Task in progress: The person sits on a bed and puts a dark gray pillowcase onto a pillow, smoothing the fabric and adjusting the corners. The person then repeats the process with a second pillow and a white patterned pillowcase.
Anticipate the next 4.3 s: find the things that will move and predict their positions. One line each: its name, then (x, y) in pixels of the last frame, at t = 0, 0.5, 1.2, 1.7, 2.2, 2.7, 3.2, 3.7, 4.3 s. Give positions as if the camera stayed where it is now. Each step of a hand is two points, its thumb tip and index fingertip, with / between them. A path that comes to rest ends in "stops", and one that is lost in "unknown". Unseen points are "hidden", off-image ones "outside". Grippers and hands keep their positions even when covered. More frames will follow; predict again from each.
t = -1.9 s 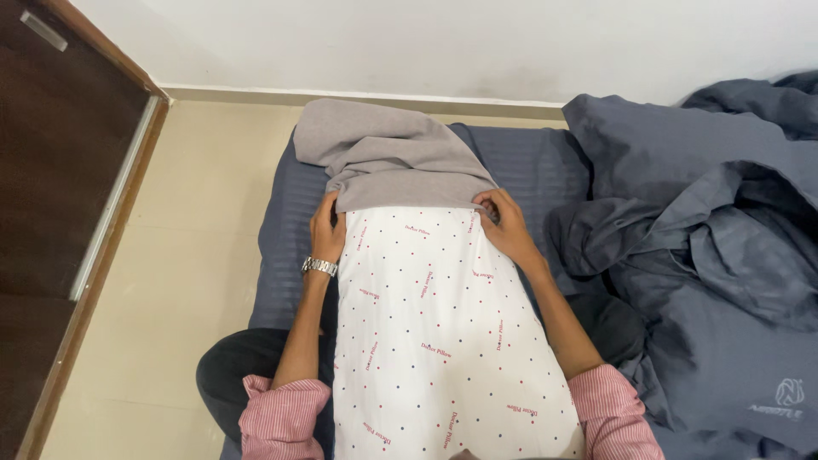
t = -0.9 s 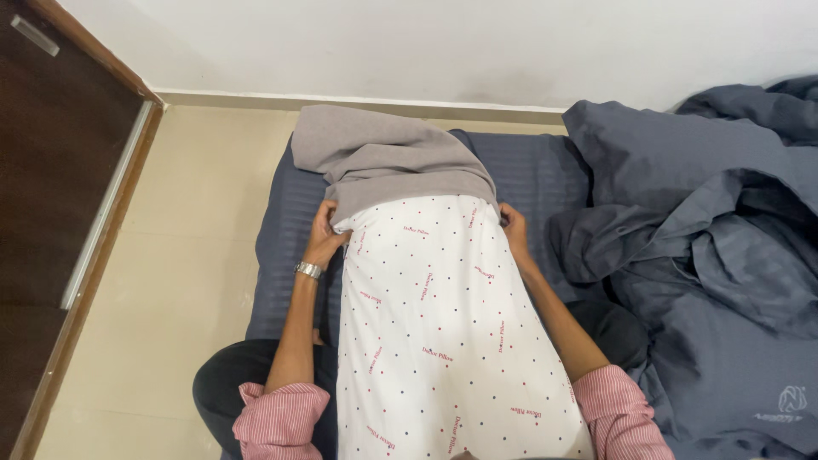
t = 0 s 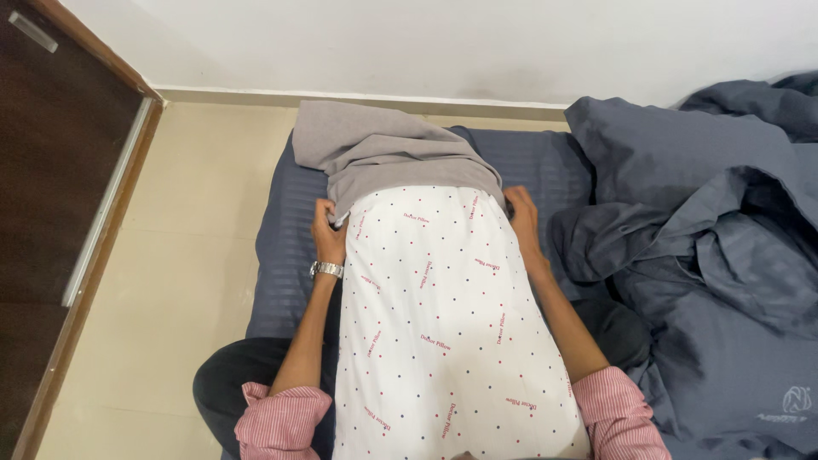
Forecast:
left hand: (348, 215)/(334, 212) (336, 212)/(329, 202) (338, 223)/(332, 205) (339, 216)/(334, 192) (342, 214)/(328, 207) (343, 215)/(331, 192) (338, 213)/(335, 197) (340, 210)/(339, 195) (376, 197)/(375, 187)
right hand: (491, 205)/(501, 198) (493, 205)/(501, 186) (490, 226)/(491, 190) (483, 226)/(490, 195) (483, 208)/(505, 185) (497, 197)/(505, 177) (510, 189)/(516, 165) (494, 186)/(497, 174) (448, 210)/(455, 203)

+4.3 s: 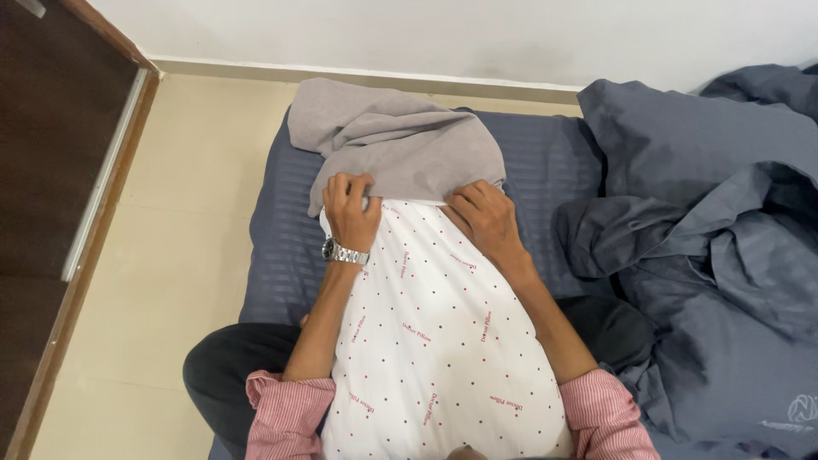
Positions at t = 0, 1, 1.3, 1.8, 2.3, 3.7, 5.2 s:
gray pillowcase: (399, 146) (395, 144) (396, 142) (405, 153) (407, 148) (438, 172) (436, 175)
left hand: (371, 190)/(369, 180) (353, 207)/(335, 185) (346, 207)/(333, 199) (339, 197)/(341, 188) (345, 225)/(285, 169) (360, 193)/(361, 216) (380, 216)/(378, 202)
right hand: (446, 207)/(453, 200) (499, 215)/(498, 182) (493, 206)/(497, 183) (510, 223)/(503, 201) (505, 201)/(541, 147) (511, 176)/(502, 190) (501, 221)/(499, 205)

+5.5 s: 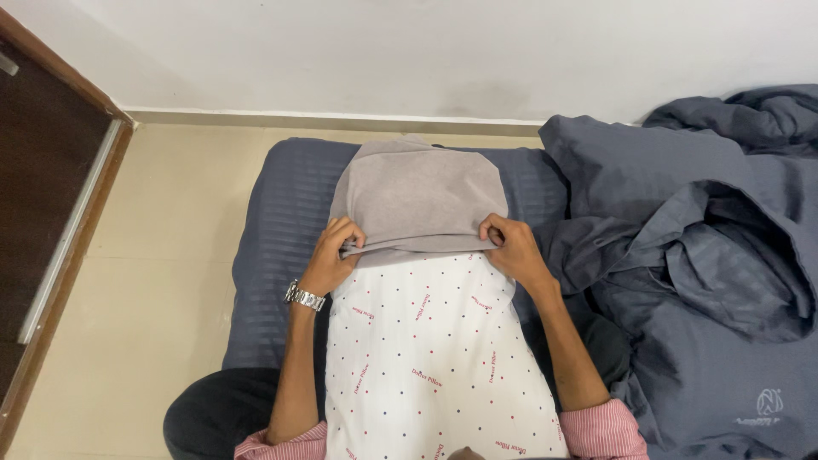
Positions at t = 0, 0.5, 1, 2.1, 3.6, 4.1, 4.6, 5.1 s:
left hand: (363, 254)/(361, 245) (346, 248)/(344, 233) (345, 245)/(343, 229) (327, 245)/(330, 247) (344, 238)/(338, 231) (343, 234)/(334, 229) (350, 243)/(344, 242) (339, 229)/(339, 218)
right hand: (489, 250)/(484, 239) (501, 237)/(502, 229) (502, 241)/(503, 222) (496, 233)/(491, 232) (494, 236)/(505, 238) (507, 244)/(513, 240) (491, 230)/(491, 222) (513, 227)/(509, 222)

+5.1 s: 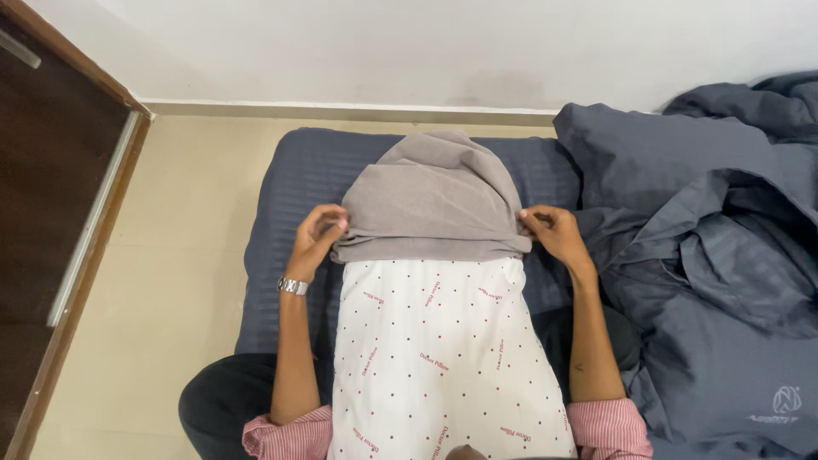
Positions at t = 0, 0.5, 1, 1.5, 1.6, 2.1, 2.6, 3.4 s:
white patterned pillow: (440, 336) (440, 353) (438, 333) (443, 332) (443, 333) (441, 334) (434, 336) (431, 336)
left hand: (346, 225)/(346, 214) (319, 258)/(312, 239) (346, 233)/(340, 222) (349, 227)/(348, 228) (351, 238)/(349, 236) (351, 247)/(339, 241) (332, 234)/(337, 225) (342, 244)/(334, 241)
right hand: (521, 222)/(517, 217) (526, 215)/(523, 186) (505, 216)/(514, 197) (492, 211)/(494, 203) (492, 219)/(492, 208) (502, 229)/(503, 218) (506, 243)/(506, 232) (490, 238)/(497, 229)

